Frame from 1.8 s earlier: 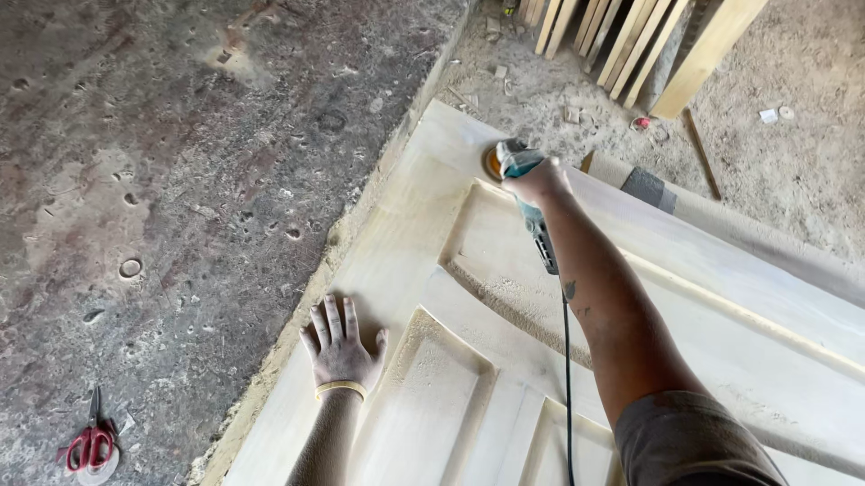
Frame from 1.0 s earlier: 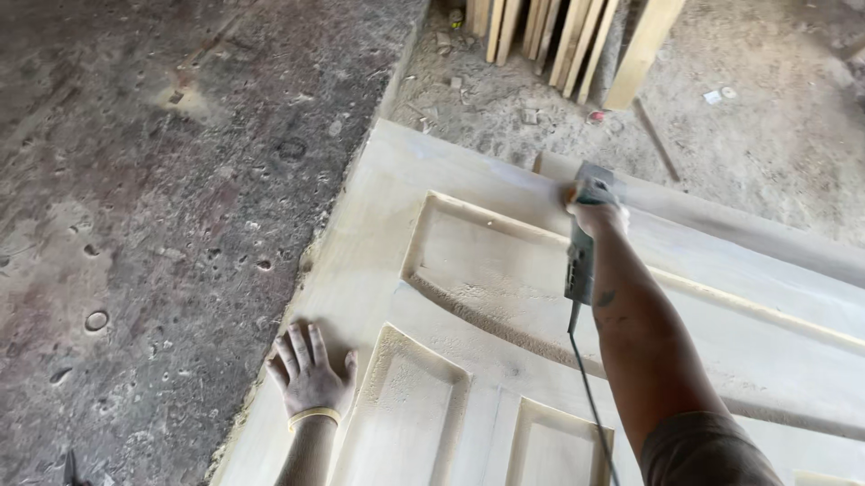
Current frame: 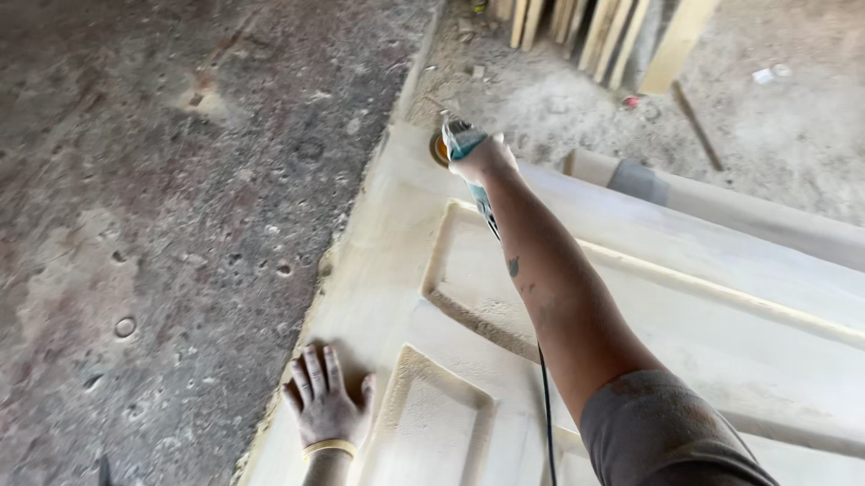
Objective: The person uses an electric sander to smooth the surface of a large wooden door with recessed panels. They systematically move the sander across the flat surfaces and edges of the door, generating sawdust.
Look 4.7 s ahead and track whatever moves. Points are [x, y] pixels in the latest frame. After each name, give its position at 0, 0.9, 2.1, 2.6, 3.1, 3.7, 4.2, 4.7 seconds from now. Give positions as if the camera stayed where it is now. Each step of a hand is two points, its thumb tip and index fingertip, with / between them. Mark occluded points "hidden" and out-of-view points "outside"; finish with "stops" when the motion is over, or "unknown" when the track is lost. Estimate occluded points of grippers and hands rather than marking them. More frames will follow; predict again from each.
teal corded electric sander: [472, 169] [643, 236] [548, 214] [632, 238] [795, 265] outside [754, 282] [593, 233]
left hand: [368, 375]/[321, 343] [367, 381]/[321, 351] [377, 379]/[329, 351] [380, 376]/[326, 353] [645, 386]/[593, 351] [639, 390]/[593, 356] [657, 406]/[612, 355] [422, 409]/[375, 374]
right hand: [449, 166]/[487, 141] [625, 222]/[659, 213] [538, 202]/[548, 184] [618, 232]/[626, 206] [783, 253]/[804, 243] outside [737, 269]/[783, 268] [576, 225]/[592, 208]

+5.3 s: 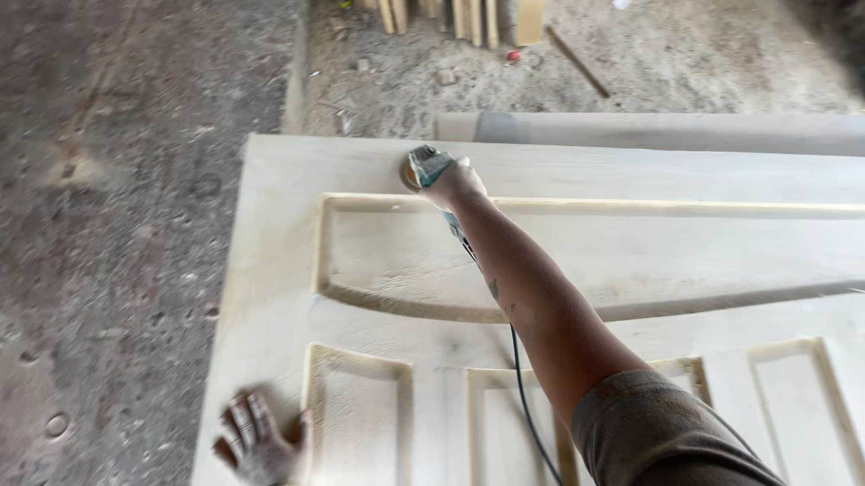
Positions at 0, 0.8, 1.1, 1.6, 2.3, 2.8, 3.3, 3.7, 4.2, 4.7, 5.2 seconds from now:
teal corded electric sander: [441, 192] [725, 211] [821, 234] [797, 231] [601, 191] [785, 221] outside outside outside outside outside
left hand: [306, 415]/[243, 394] [630, 340]/[589, 318] [622, 347]/[588, 322] [628, 342]/[591, 321] [642, 343]/[605, 320] [656, 336]/[618, 340] [833, 303]/[804, 301] [816, 300]/[802, 305] [831, 311]/[818, 313] [806, 325]/[798, 314] [822, 333]/[815, 325]
right hand: [423, 193]/[451, 170] [714, 212]/[745, 198] [804, 212]/[812, 193] [786, 210]/[807, 203] [587, 200]/[620, 182] [775, 222]/[801, 210] outside outside outside outside outside

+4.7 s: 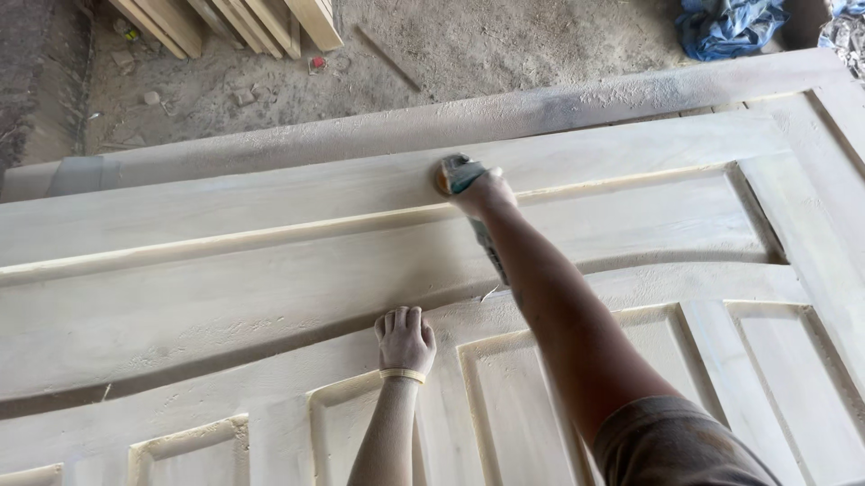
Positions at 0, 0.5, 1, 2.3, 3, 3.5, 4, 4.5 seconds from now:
teal corded electric sander: [470, 203] [654, 224] [626, 278] [449, 253] [503, 245] [553, 236] [606, 223] [682, 210]
left hand: [424, 316]/[417, 305] [452, 319]/[445, 311] [685, 354]/[642, 342] [489, 402]/[416, 385] [488, 401]/[416, 383] [492, 402]/[417, 386] stops
right hand: [447, 177]/[467, 155] [629, 207]/[639, 188] [623, 278]/[612, 276] [479, 269]/[448, 242] [530, 260]/[501, 237] [582, 248]/[553, 228] [639, 239]/[608, 218] [721, 223]/[686, 205]

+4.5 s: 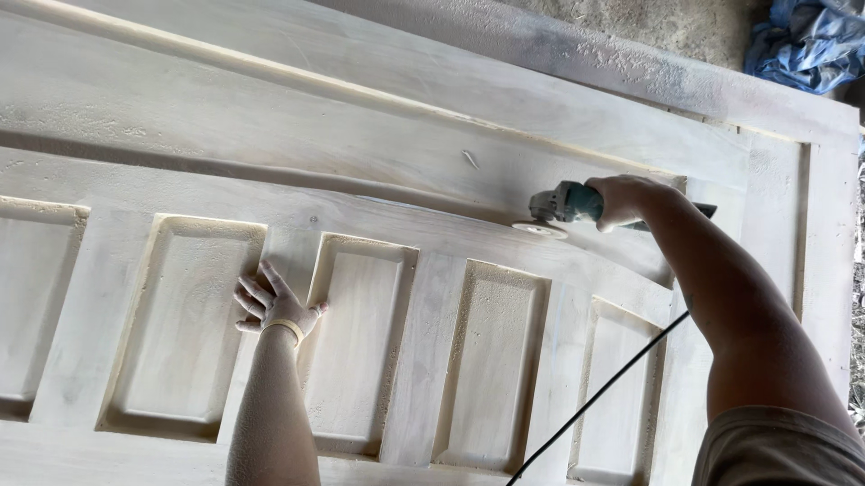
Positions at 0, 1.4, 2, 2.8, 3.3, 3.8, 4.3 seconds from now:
teal corded electric sander: [585, 204] [415, 158] [410, 157] [575, 196] [703, 394] outside [469, 415]
left hand: [327, 303]/[260, 260] [333, 296]/[269, 254] [331, 298]/[262, 256] [321, 300]/[251, 258] [386, 214]/[367, 188] [387, 185]/[380, 173] [390, 333]/[395, 320]
right hand: [608, 229]/[592, 202] [434, 184]/[422, 145] [431, 179]/[418, 147] [599, 220]/[584, 191] [683, 426]/[697, 385] outside [450, 416]/[474, 400]

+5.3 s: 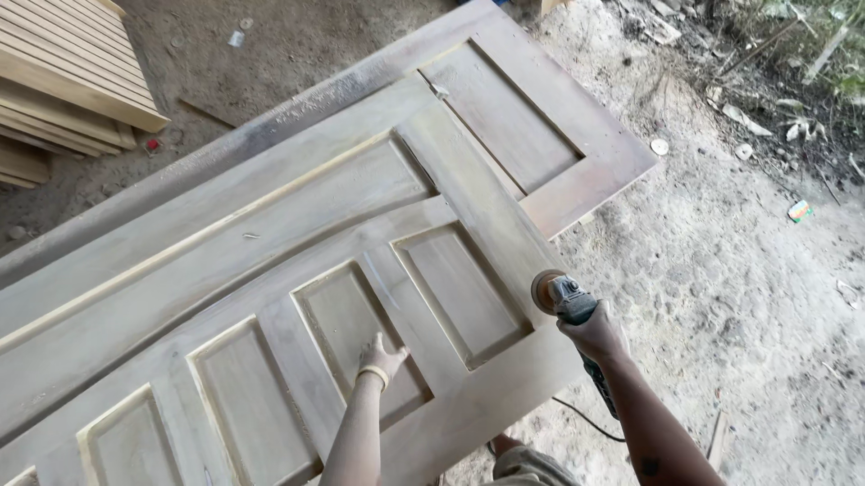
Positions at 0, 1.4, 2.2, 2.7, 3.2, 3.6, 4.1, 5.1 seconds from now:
teal corded electric sander: [578, 324] [385, 222] [545, 253] [570, 376] [558, 349] [519, 242] [479, 150] [489, 192]
left hand: [408, 349]/[378, 331] [452, 335]/[400, 306] [445, 335]/[393, 300] [437, 340]/[392, 292] [414, 295]/[377, 274] [417, 290]/[388, 268] [423, 285]/[396, 265] [411, 287]/[382, 265]
right hand: [556, 320]/[585, 307] [382, 236]/[399, 214] [534, 256]/[568, 248] [557, 363]/[604, 370] [542, 336]/[585, 341] [503, 239]/[537, 235] [463, 151]/[496, 138] [477, 194]/[499, 183]

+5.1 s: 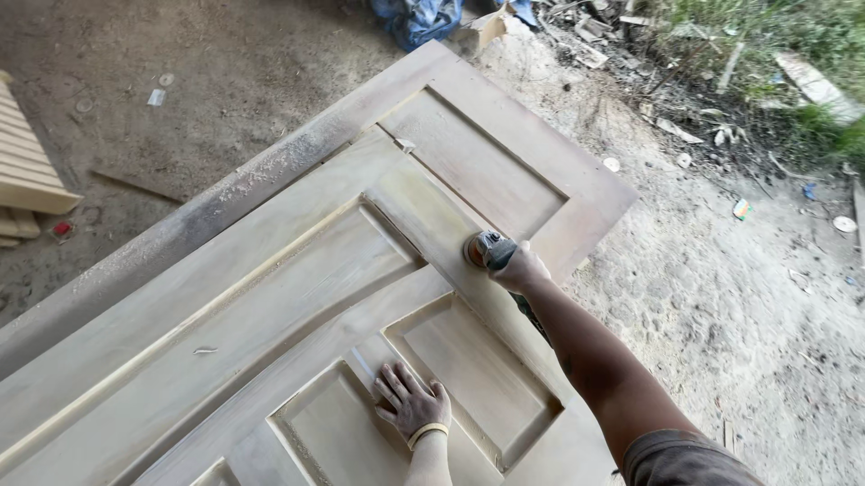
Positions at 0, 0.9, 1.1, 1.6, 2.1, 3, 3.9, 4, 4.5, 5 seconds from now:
teal corded electric sander: [503, 266] outside outside [652, 460] [654, 473] outside outside outside outside outside
left hand: [433, 383]/[396, 363] outside outside outside outside outside outside outside outside outside
right hand: [491, 271]/[511, 253] outside outside [636, 465]/[647, 431] outside/[669, 452] outside outside outside outside outside

